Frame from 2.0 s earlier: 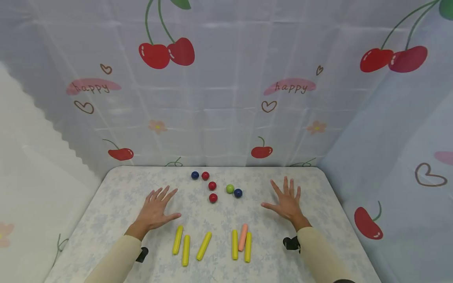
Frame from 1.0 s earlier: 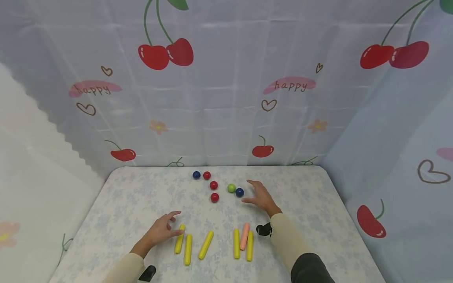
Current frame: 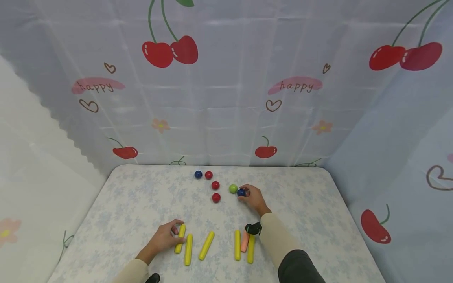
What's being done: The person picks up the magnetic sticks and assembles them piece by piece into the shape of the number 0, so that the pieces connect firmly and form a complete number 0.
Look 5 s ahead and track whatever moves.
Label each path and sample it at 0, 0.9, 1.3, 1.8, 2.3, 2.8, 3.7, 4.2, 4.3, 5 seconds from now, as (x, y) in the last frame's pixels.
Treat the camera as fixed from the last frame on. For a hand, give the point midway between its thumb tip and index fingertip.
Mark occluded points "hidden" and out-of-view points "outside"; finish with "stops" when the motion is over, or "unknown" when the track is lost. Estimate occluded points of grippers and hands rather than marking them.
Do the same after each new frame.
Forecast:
yellow magnetic stick: (180, 238) (182, 224) (198, 214) (216, 207) (216, 200) (217, 195) stops
blue magnetic ball: (241, 193) (242, 193) (242, 193) (242, 193) (242, 194) (242, 193) (237, 196) (234, 194) stops
red magnetic ball: (216, 197) (216, 197) (216, 197) (216, 197) (221, 190) (223, 187) stops
left hand: (188, 231) (186, 224) (202, 215) (220, 209) (220, 201) (220, 196) stops

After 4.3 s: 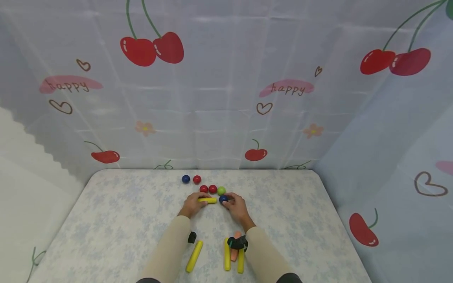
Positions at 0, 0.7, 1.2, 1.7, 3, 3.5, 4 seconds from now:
blue magnetic ball: (185, 179) (185, 179) (185, 179) (186, 179) (186, 192) (188, 201) (189, 202)
left hand: (211, 201) (210, 201) (209, 200) (190, 183) (192, 193) (192, 200) (193, 202)

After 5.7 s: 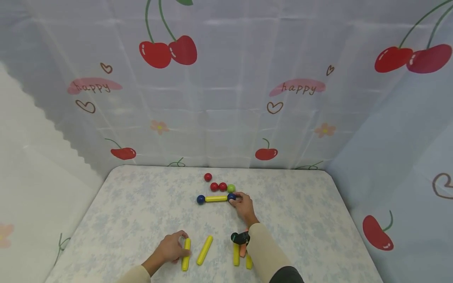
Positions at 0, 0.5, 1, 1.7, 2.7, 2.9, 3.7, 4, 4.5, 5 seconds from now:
yellow magnetic stick: (186, 255) (186, 255) (186, 247) (196, 225) (197, 217) (198, 217) (197, 213) stops
left hand: (191, 247) (191, 248) (192, 238) (200, 219) (201, 210) (201, 210) (200, 209) (200, 208) (203, 185) (211, 176)

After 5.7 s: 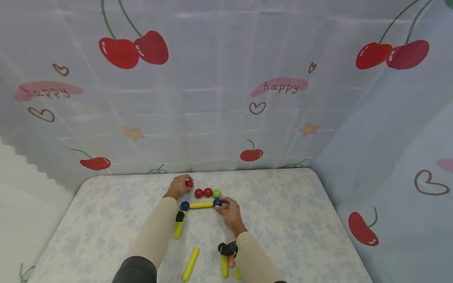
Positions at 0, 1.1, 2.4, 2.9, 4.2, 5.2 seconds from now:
red magnetic ball: (189, 184) (173, 225) (176, 243) stops
left hand: (193, 186) (180, 227) (183, 245) (185, 244) (184, 239) (200, 258)

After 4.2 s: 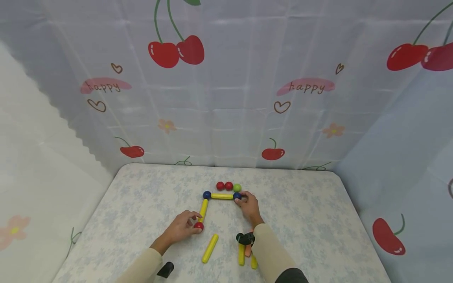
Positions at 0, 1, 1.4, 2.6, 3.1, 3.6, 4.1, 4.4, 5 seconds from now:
yellow magnetic stick: (210, 248) (211, 248) (209, 248) (192, 250) (194, 248) stops
left hand: (205, 225) (218, 244) (215, 244) (197, 244) (198, 242) (199, 241) (198, 217) (209, 198) (222, 184)

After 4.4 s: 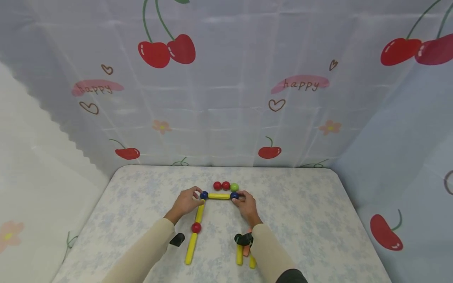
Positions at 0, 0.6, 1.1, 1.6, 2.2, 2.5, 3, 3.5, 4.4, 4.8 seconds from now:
red magnetic ball: (217, 186) (217, 186) (217, 186) (210, 188) (200, 219) (194, 243) (186, 271) (188, 271) (190, 268) (190, 267)
left hand: (206, 198) (219, 184) (220, 186) (214, 190) (204, 221) (200, 245) (191, 273) (192, 275) (195, 272) (198, 268)

